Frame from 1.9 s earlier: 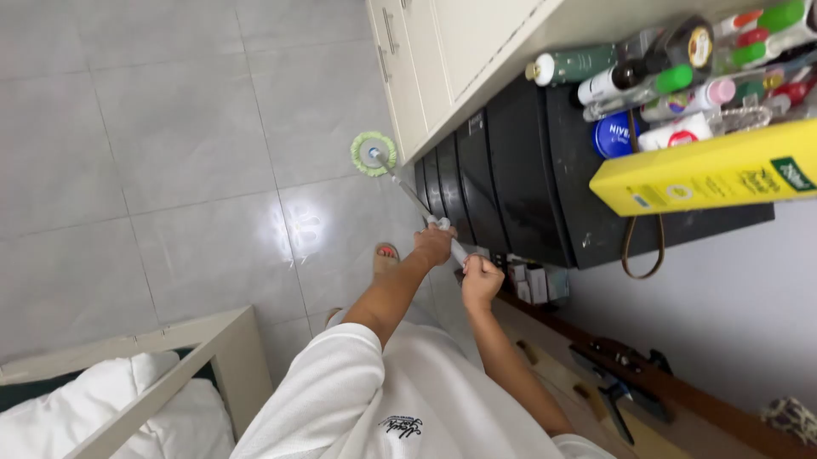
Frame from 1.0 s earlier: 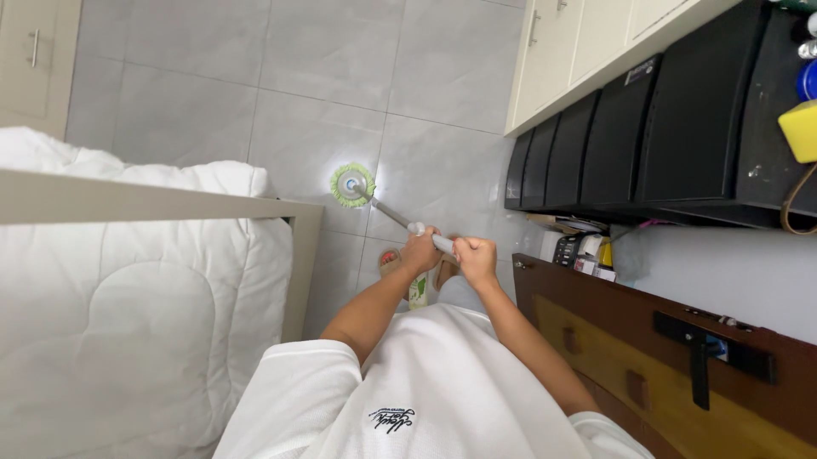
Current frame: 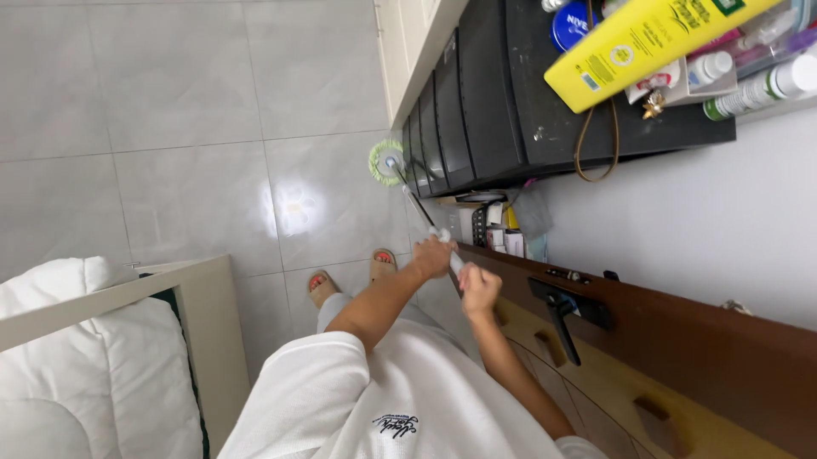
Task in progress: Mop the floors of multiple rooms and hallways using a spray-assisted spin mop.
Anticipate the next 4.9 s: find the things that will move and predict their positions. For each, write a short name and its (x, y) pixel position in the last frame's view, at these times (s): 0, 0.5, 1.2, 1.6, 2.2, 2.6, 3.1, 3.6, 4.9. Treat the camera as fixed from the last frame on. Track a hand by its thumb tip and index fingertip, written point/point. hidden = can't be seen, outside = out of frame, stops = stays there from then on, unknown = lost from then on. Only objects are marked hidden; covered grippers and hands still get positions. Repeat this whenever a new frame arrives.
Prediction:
spin mop with green head and gray handle: (416, 203) (334, 225) (166, 242) (247, 267) (259, 354) (276, 432) outside (307, 439) outside
left hand: (444, 267)/(453, 249) (398, 270)/(394, 256) (251, 240)/(238, 231) (320, 246)/(307, 238) (327, 329)/(311, 318) (337, 398)/(322, 390) (343, 440)/(328, 437) (354, 375)/(336, 375) outside
right hand: (470, 268)/(463, 282) (430, 266)/(434, 286) (229, 237)/(241, 251) (309, 243)/(321, 256) (320, 332)/(333, 343) (328, 423)/(342, 431) outside (342, 407)/(359, 403) outside

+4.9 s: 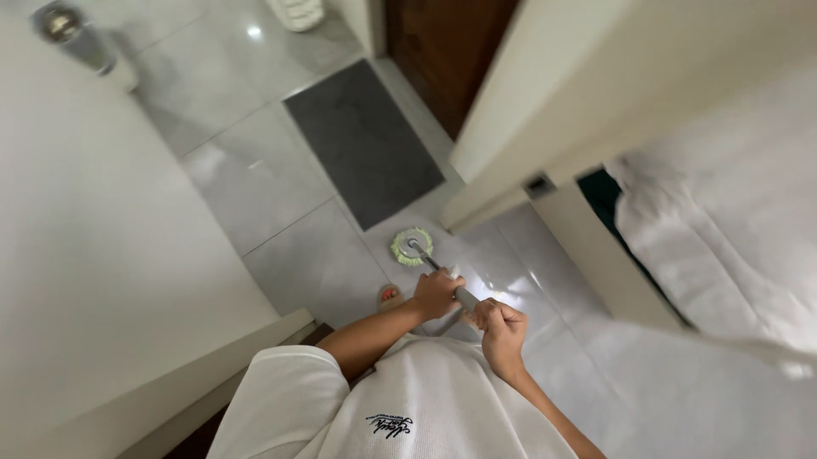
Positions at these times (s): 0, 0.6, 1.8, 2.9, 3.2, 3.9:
spin mop with green head and gray handle: (431, 264) (275, 125) outside outside outside outside
left hand: (460, 301)/(459, 288) (326, 161)/(322, 143) outside outside outside outside
right hand: (487, 304)/(483, 325) (324, 161)/(343, 169) outside outside outside outside

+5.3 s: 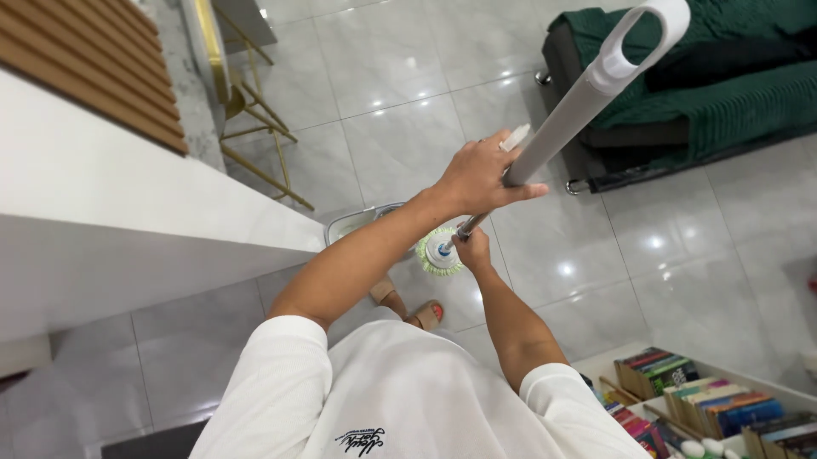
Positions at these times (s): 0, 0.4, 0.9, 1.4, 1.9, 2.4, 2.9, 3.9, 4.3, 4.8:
spin mop with green head and gray handle: (485, 210) (433, 199) (404, 170) (343, 172) (319, 209) (316, 231) (320, 233) (337, 245) (339, 247) (317, 241)
left hand: (547, 191)/(520, 174) (460, 161)/(455, 153) (413, 144)/(411, 131) (362, 166)/(346, 150) (350, 203)/(331, 196) (339, 227)/(327, 221) (344, 228)/(337, 219) (371, 263)/(364, 251) (370, 260)/(359, 249) (369, 241)/(362, 234)
right hand: (452, 236)/(459, 226) (416, 219)/(423, 209) (383, 193)/(386, 179) (363, 127)/(341, 91) (302, 199)/(299, 192) (302, 234)/(298, 232) (304, 238)/(310, 238) (350, 259)/(356, 261) (348, 256)/(353, 260) (338, 233)/(346, 249)

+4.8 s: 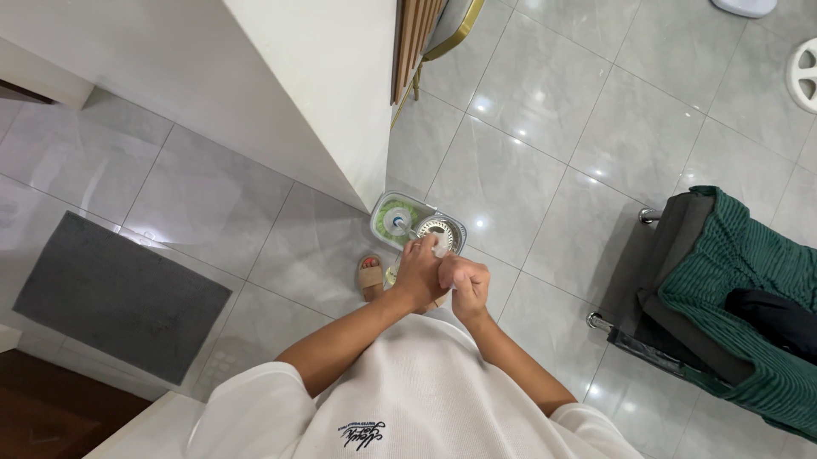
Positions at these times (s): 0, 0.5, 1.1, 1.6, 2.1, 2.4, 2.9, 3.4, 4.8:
spin mop with green head and gray handle: (419, 246) (415, 239) (413, 236) (427, 234) (427, 234) (427, 237) (418, 244) (431, 253) (555, 256)
left hand: (452, 273)/(450, 262) (437, 266)/(434, 259) (421, 270)/(420, 256) (445, 252)/(445, 241) (443, 247)/(436, 238) (443, 258)/(435, 244) (436, 264)/(432, 239) (447, 272)/(445, 245) (581, 264)/(556, 238)
right hand: (458, 272)/(447, 284) (432, 250)/(431, 271) (413, 252)/(416, 261) (437, 245)/(437, 262) (433, 237)/(441, 252) (435, 243)/(443, 255) (451, 236)/(442, 230) (423, 254)/(428, 236) (552, 261)/(545, 246)

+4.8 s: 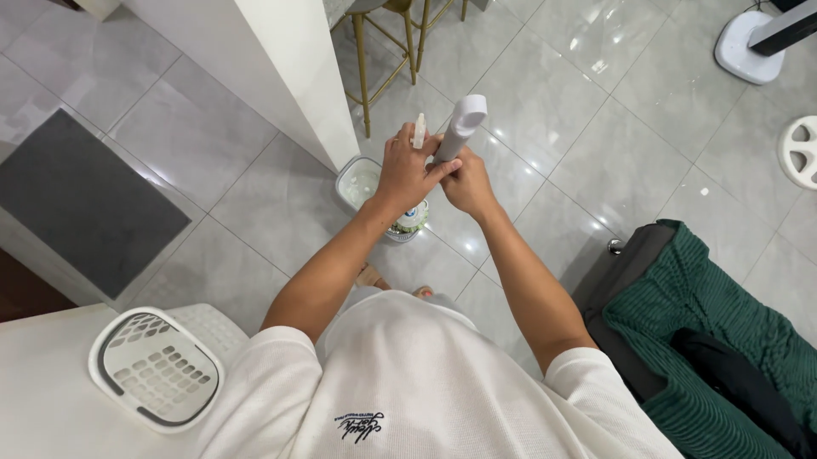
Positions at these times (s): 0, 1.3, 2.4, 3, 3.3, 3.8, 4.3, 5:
spin mop with green head and gray handle: (440, 159) (438, 174) (420, 212) (424, 211) (430, 190) (433, 192) (427, 209) (428, 225)
left hand: (458, 165)/(443, 140) (469, 170)/(442, 156) (441, 210)/(429, 204) (445, 209)/(426, 202) (448, 181)/(430, 163) (456, 186)/(444, 169) (449, 206)/(438, 194) (454, 221)/(441, 218)
right hand: (441, 170)/(433, 149) (444, 183)/(435, 179) (416, 196)/(429, 203) (421, 198)/(424, 197) (415, 158)/(417, 157) (421, 156)/(423, 164) (426, 181)/(423, 186) (434, 211)/(429, 215)

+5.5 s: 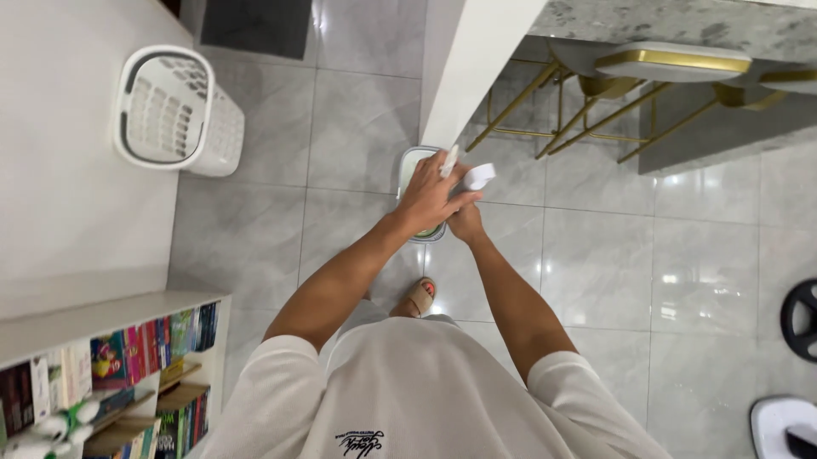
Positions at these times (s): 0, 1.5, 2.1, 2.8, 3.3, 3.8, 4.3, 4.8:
spin mop with green head and gray handle: (456, 191) (288, 105) outside outside outside outside outside outside
left hand: (478, 197)/(471, 168) (269, 109)/(259, 78) outside outside outside outside outside outside
right hand: (440, 212)/(448, 192) (247, 129)/(258, 113) outside outside outside outside outside outside

